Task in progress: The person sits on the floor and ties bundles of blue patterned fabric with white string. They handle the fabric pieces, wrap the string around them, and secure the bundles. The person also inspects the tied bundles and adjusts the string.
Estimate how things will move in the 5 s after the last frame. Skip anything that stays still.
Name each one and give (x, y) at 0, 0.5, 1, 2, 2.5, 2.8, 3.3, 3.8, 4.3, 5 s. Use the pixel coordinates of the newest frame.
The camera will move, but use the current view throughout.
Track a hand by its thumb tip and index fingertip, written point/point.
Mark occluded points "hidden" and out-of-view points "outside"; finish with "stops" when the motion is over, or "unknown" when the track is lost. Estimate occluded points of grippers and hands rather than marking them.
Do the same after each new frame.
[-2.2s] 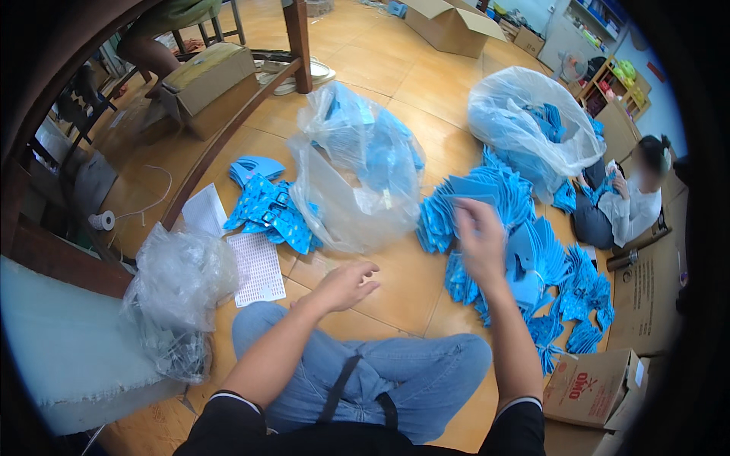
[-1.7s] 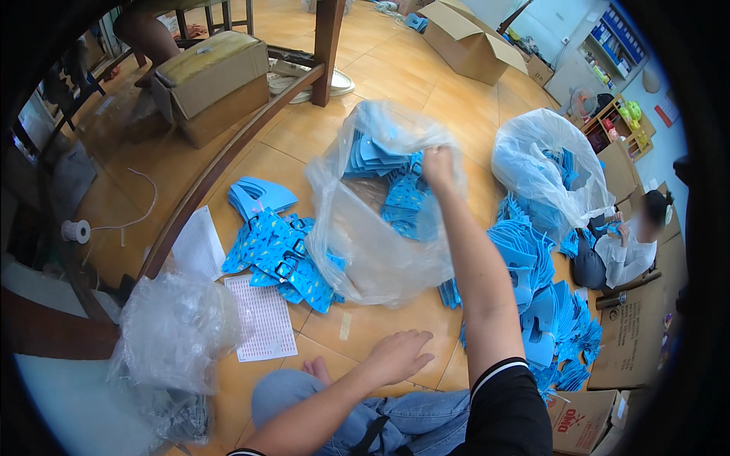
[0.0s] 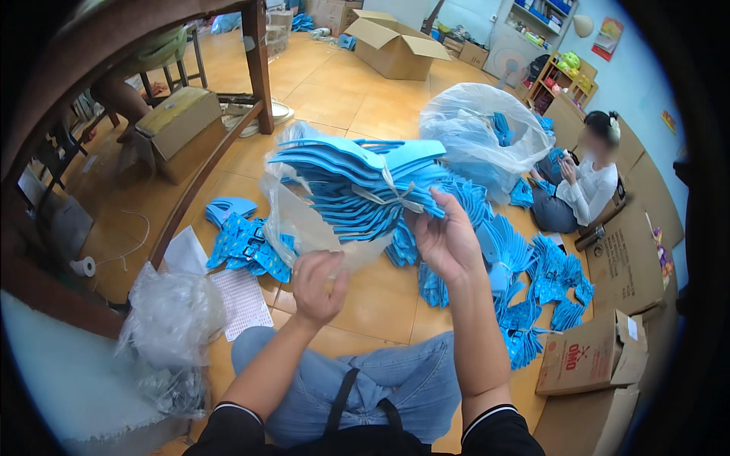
bundle of blue patterned fabric pieces: (363, 185) (388, 323) (387, 395) (390, 384) (400, 315) (390, 332) (397, 337) (402, 334) (386, 339) (373, 355)
white string: (397, 194) (387, 313) (412, 366) (403, 305) (398, 272) (420, 298) (418, 287) (434, 278) (397, 286) (396, 320)
clear plastic bag of blue pieces: (319, 217) (339, 207) stops
left hand: (355, 270)/(343, 245) (375, 331)/(380, 298) (382, 372)/(387, 348) (403, 373)/(404, 338) (402, 296)/(373, 272) (411, 310)/(383, 285) (412, 324)/(398, 280) (414, 328)/(401, 285) (403, 325)/(389, 286) (390, 345)/(369, 322)
right hand: (432, 188)/(421, 187) (407, 322)/(394, 316) (421, 365)/(417, 355) (426, 339)/(427, 338) (448, 292)/(448, 273) (434, 287)/(435, 267) (434, 269)/(430, 266) (469, 243)/(459, 244) (460, 270)/(463, 257) (401, 337)/(401, 332)

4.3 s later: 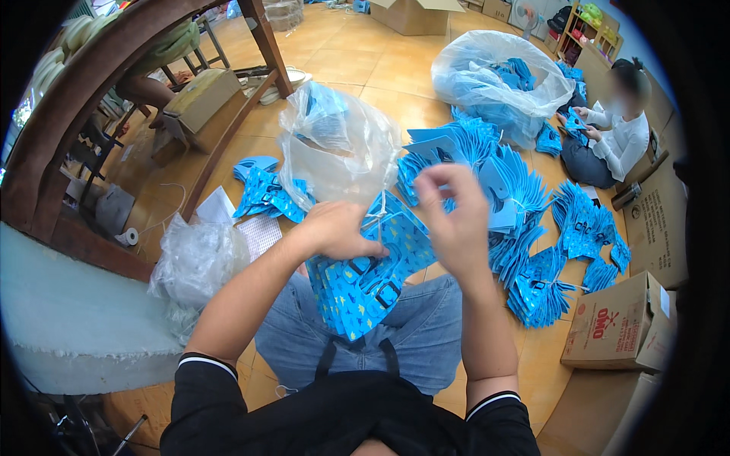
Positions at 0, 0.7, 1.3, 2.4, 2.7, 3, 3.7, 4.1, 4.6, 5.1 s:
bundle of blue patterned fabric pieces: (367, 264) (380, 282) (386, 275) (384, 286) (386, 283) (387, 286) (388, 286) (386, 286) (387, 288) (396, 292)
white string: (380, 213) (393, 255) (384, 254) (388, 265) (384, 266) (389, 269) (405, 269) (397, 268) (391, 285) (415, 256)
left hand: (384, 251)/(375, 215) (390, 282)/(372, 260) (387, 279)/(374, 260) (387, 285)/(374, 261) (389, 284)/(377, 258) (391, 286)/(374, 260) (394, 285)/(378, 262) (391, 283)/(375, 260) (386, 287)/(377, 258) (389, 295)/(381, 264)
right hand: (421, 184)/(427, 172) (396, 272)/(399, 269) (399, 271)/(403, 264) (395, 280)/(400, 276) (432, 273)/(439, 274) (403, 285)/(407, 283) (428, 280)/(433, 276) (399, 279)/(408, 274) (391, 298)/(393, 299) (440, 259)/(430, 257)

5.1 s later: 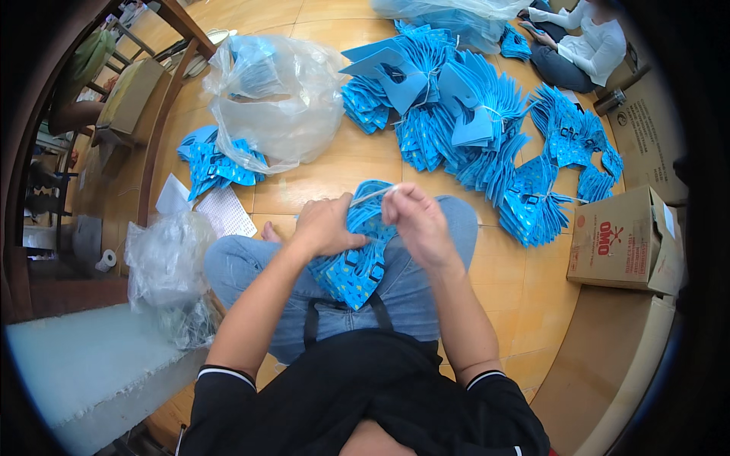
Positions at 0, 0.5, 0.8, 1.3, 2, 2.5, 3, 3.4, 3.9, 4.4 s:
bundle of blue patterned fabric pieces: (356, 249) (341, 215) (314, 181) (323, 204) (316, 200) (306, 205) (247, 224) stops
white string: (374, 195) (491, 161) hidden hidden hidden hidden hidden hidden hidden hidden
blue patterned fabric piece with buckles: hidden hidden hidden hidden (334, 192) (330, 199) (335, 183) (371, 157) (375, 158) (356, 176)
left hand: (362, 241)/(345, 208) (331, 217)/(327, 187) (297, 187)/(300, 152) (347, 204)/(354, 185) (322, 207)/(300, 178) (318, 211)/(296, 200) (295, 201)/(308, 193) (305, 143)/(321, 143) (297, 139)/(317, 140) (330, 164)/(343, 152)
right hand: (406, 193)/(393, 193) (489, 218)/(484, 224) (464, 297)/(472, 291) (361, 194)/(380, 149) (349, 189)/(374, 176) (344, 205)/(363, 202) (370, 183)/(369, 174) (435, 143)/(427, 159) (449, 145)/(438, 168) (412, 164)/(445, 122)

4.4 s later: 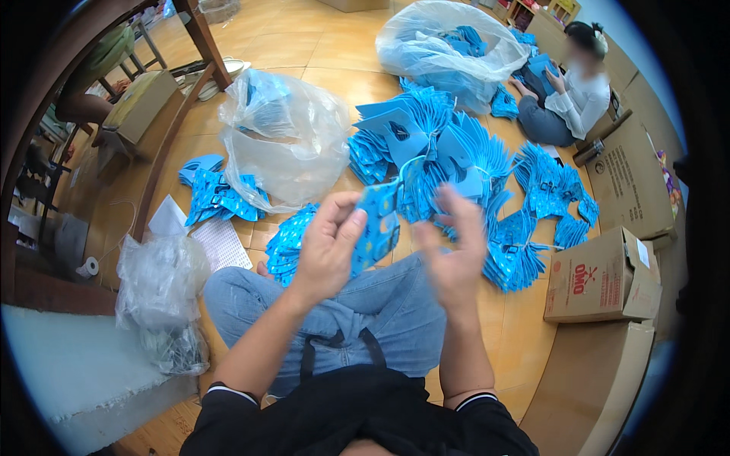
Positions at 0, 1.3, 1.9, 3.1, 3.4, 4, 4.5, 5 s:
blue patterned fabric piece with buckles: (376, 223) (386, 223) (401, 212) (400, 225) (396, 216) (390, 213) (395, 223) (383, 216)
left hand: (357, 212)/(366, 202) (351, 235)/(355, 201) (341, 224)/(339, 202) (332, 220)/(335, 212) (320, 211)/(329, 202) (322, 216)/(328, 207) (321, 209)/(328, 204) (301, 206)/(309, 200)
right hand: (423, 217)/(454, 184) (453, 214)/(454, 192) (463, 222)/(449, 212) (457, 234)/(458, 221) (456, 231)/(440, 229) (455, 234)/(447, 227) (457, 230)/(444, 227) (635, 396)/(557, 429)

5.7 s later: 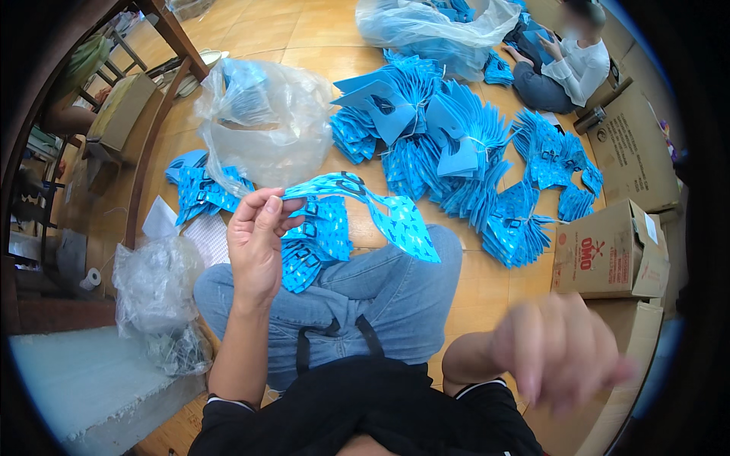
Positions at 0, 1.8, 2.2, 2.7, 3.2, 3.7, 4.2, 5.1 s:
blue patterned fabric piece with buckles: (365, 205) (352, 216) stops
blue patterned fabric piece with buckles: (323, 228) (312, 229) (316, 227) (342, 225) (351, 228) (357, 215) (346, 211) (350, 177)
left hand: (270, 201)/(279, 191) (292, 245)/(284, 235) (289, 250)/(278, 237) (307, 234)/(298, 211) (310, 236)/(303, 220) (308, 241)/(292, 202) (288, 231)/(291, 213) (284, 225)/(279, 206)
right hand: (616, 343)/(560, 383) (363, 220)/(375, 215) (341, 230)/(352, 213) (399, 231)/(398, 222) (411, 233)/(408, 223) (422, 226)/(423, 209) (411, 243)/(405, 216) (428, 205)/(425, 192)

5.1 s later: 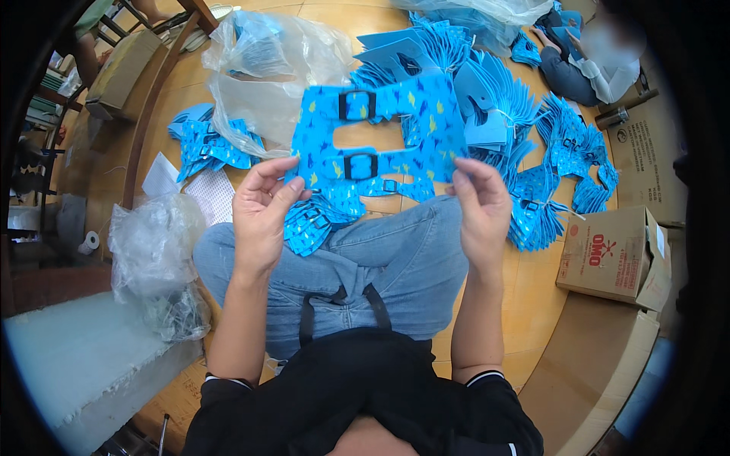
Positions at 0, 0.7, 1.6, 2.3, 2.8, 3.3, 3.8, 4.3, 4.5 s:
blue patterned fabric piece with buckles: (376, 135) (392, 117) (388, 163) (395, 188) (375, 176) (381, 177) (386, 178) (384, 169) (387, 169)
left hand: (297, 183)/(293, 161) (298, 167)/(308, 138) (294, 203)/(307, 173) (341, 178)/(352, 167) (317, 182)/(315, 171) (311, 176)/(314, 161) (310, 176)/(316, 159) (299, 185)/(316, 162) (290, 172)/(314, 155)
right hand: (458, 175)/(456, 160) (473, 156)/(469, 144) (463, 184)/(462, 161) (445, 185)/(429, 173) (440, 193)/(439, 183) (441, 191)/(442, 177) (444, 192)/(447, 178) (466, 180)/(450, 164) (466, 183)/(446, 163)

